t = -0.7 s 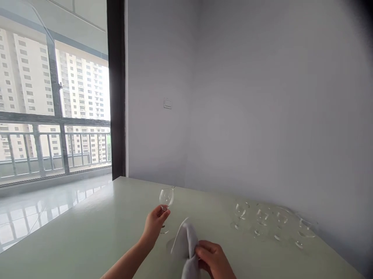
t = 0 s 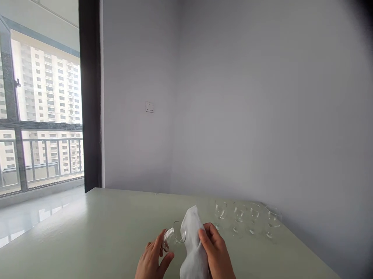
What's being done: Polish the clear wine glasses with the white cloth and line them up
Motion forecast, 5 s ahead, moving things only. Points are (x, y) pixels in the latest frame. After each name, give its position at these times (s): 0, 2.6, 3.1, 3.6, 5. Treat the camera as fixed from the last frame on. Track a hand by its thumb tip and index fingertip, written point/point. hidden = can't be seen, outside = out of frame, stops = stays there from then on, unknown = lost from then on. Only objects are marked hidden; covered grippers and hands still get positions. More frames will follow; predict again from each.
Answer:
white cloth: (194, 244) outside (180, 267) (181, 256) hidden
clear wine glass: (174, 235) hidden hidden (177, 254) (173, 236)
right hand: (198, 230)/(199, 240) outside outside (193, 226)/(185, 239) unknown

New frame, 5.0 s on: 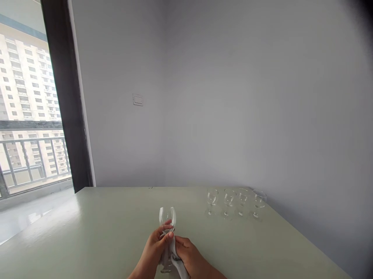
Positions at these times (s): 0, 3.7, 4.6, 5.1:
white cloth: hidden hidden (173, 269) (183, 257)
clear wine glass: (167, 226) (199, 201) stops

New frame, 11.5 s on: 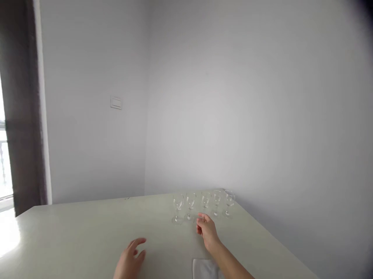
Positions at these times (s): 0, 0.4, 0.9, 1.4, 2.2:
clear wine glass: (177, 208) (177, 207) (99, 217) (65, 224) (61, 228)
clear wine glass: (191, 205) (190, 206) (190, 209) (189, 209) (97, 247)
left hand: (142, 250)/(145, 242) (181, 215)/(178, 209) (107, 219)/(106, 220) (66, 229)/(59, 231) (109, 238)/(105, 249)
right hand: (199, 221)/(197, 214) (187, 215)/(187, 210) (186, 216)/(187, 215) (186, 217)/(187, 216) (153, 251)/(153, 234)

